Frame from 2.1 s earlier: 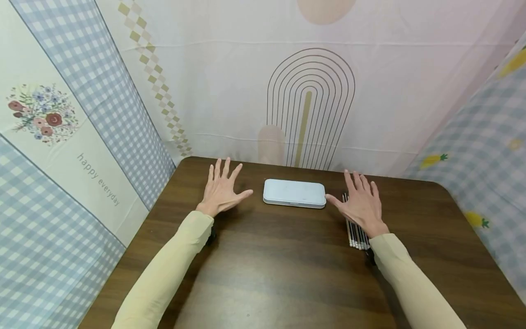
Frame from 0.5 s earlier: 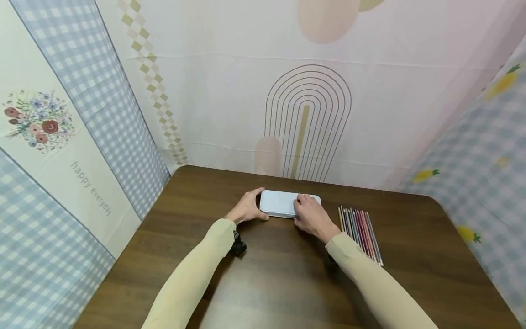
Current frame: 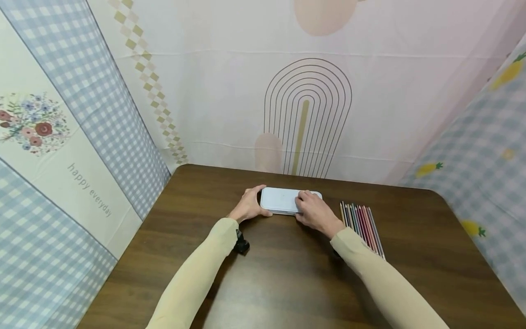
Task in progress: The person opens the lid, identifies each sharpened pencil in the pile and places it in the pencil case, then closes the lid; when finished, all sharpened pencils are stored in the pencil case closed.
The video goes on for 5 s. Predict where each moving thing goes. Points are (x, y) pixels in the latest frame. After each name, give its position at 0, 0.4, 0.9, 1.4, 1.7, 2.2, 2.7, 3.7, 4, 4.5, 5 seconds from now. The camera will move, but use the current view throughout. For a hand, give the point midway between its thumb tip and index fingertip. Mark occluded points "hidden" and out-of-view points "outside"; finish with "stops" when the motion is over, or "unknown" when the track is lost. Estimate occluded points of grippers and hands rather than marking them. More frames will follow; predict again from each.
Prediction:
right hand: (298, 208) (297, 208) (298, 209) (299, 208) (299, 206) (303, 207) (316, 200) (324, 175) (323, 175) (328, 175) (344, 186)

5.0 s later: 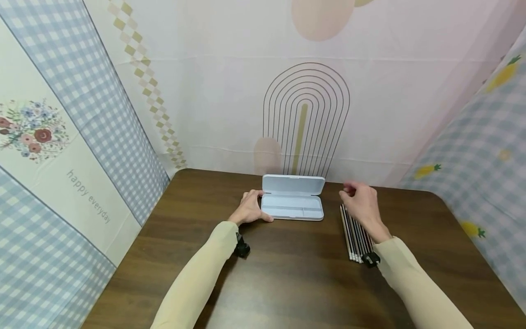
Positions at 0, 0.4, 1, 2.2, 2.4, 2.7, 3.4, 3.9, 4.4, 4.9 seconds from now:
green pencil: (377, 233) (377, 233) (377, 233) (380, 234) (381, 233) (381, 227) (328, 208) (302, 203) (293, 202) (292, 203)
right hand: (344, 188) (358, 208) (381, 236) (382, 240) (384, 240) (385, 233) (340, 213) (312, 205) (303, 203) (301, 203)

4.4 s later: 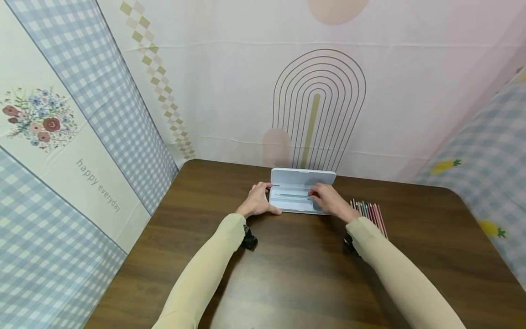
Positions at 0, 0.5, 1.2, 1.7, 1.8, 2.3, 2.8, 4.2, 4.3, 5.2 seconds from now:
right hand: (312, 197) (310, 197) (311, 198) (310, 199) (309, 199) (309, 199) (309, 194) (366, 222) (372, 224) (391, 239)

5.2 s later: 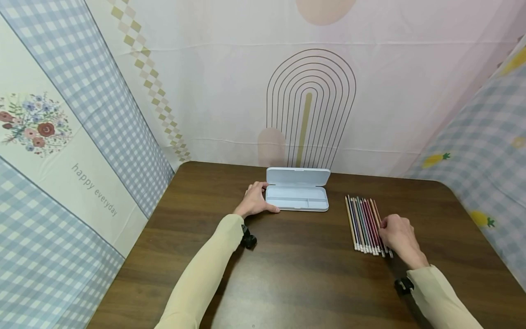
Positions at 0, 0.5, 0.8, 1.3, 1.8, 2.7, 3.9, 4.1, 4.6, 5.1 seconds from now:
yellow pencil: (377, 225) (378, 225) (379, 223) (367, 209) (337, 201) (301, 195) (294, 195) stops
right hand: (385, 233) (384, 233) (382, 232) (373, 219) (352, 212) (313, 196) (306, 195) (306, 196) (308, 194) (312, 190)

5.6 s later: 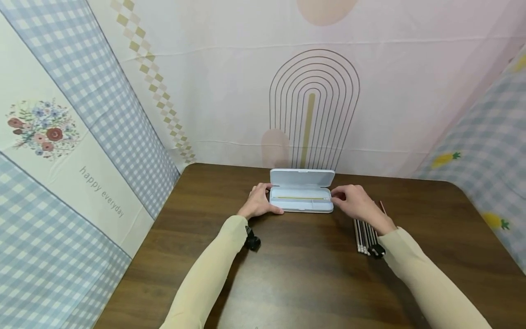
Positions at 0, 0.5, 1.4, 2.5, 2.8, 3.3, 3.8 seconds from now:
pink-red pencil: hidden hidden (377, 226) (379, 227) (379, 226) (380, 219) (366, 211)
right hand: (333, 197) (354, 214) (380, 229) (384, 232) (382, 232) (385, 228) (374, 220)

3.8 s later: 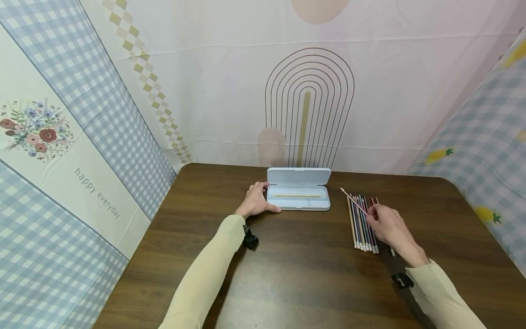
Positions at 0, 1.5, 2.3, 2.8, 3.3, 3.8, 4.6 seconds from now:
pink-red pencil: (362, 208) (308, 196) (297, 194) stops
right hand: (370, 217) (319, 197) (307, 193) (306, 193) (304, 193) (306, 192) (309, 191)

